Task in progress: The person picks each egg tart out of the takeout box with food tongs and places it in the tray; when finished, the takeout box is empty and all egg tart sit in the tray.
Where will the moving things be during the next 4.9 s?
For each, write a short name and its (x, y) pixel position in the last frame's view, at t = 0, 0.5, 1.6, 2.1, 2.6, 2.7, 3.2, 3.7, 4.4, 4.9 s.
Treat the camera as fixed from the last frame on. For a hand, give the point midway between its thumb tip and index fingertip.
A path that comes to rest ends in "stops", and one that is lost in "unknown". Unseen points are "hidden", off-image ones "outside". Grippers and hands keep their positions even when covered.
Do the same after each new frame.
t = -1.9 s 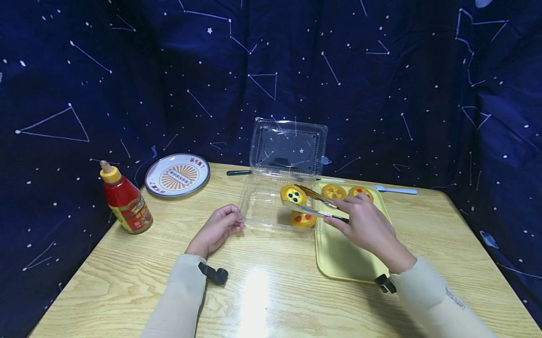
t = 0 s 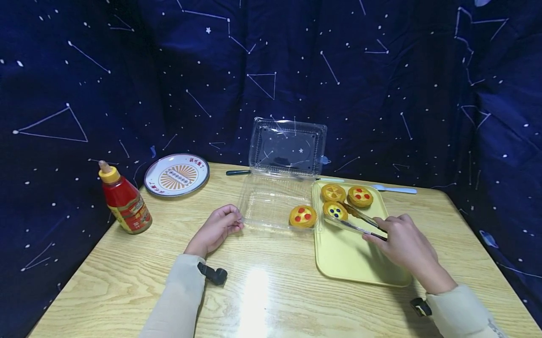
metal food tongs: (363, 225) (361, 225) (348, 217) (331, 217) (321, 217) (320, 217) (319, 216) (316, 215) stops
egg tart with red berries: (302, 217) (302, 217) (302, 217) (302, 217) (302, 217) (302, 217) (297, 216) (299, 214) (294, 214) (290, 211)
right hand: (373, 227) (371, 228) (359, 220) (343, 220) (334, 223) (331, 222) (324, 221) (323, 219) (318, 218) (320, 214)

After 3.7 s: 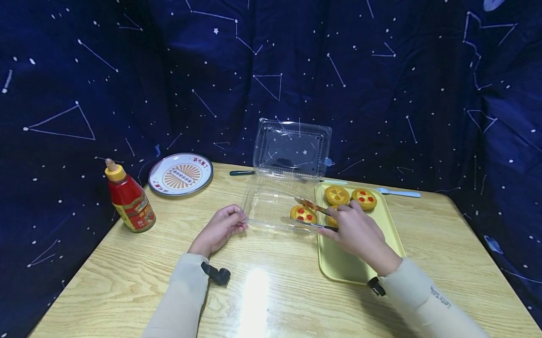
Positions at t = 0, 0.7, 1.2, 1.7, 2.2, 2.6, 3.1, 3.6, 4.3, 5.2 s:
metal food tongs: (320, 217) (316, 216) (319, 215) (315, 217) (321, 215) (332, 216) (365, 222) (393, 225) (398, 231) (398, 233)
egg tart with red berries: (303, 216) (298, 216) (294, 212) (291, 214) (295, 206) (307, 205) (336, 202) (368, 208) (373, 218) (369, 224)
right hand: (328, 221) (322, 220) (324, 216) (321, 222) (327, 217) (340, 220) (371, 225) (402, 229) (407, 237) (405, 237)

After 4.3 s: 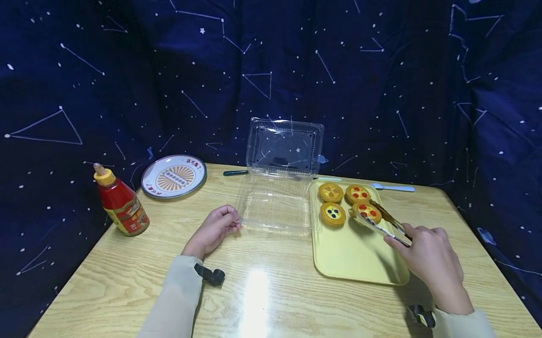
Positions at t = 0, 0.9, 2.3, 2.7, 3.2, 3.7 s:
metal food tongs: (390, 226) (391, 228) (428, 216) (426, 216) (422, 225) (422, 230)
right hand: (399, 232) (398, 232) (432, 216) (434, 216) (427, 221) (429, 223)

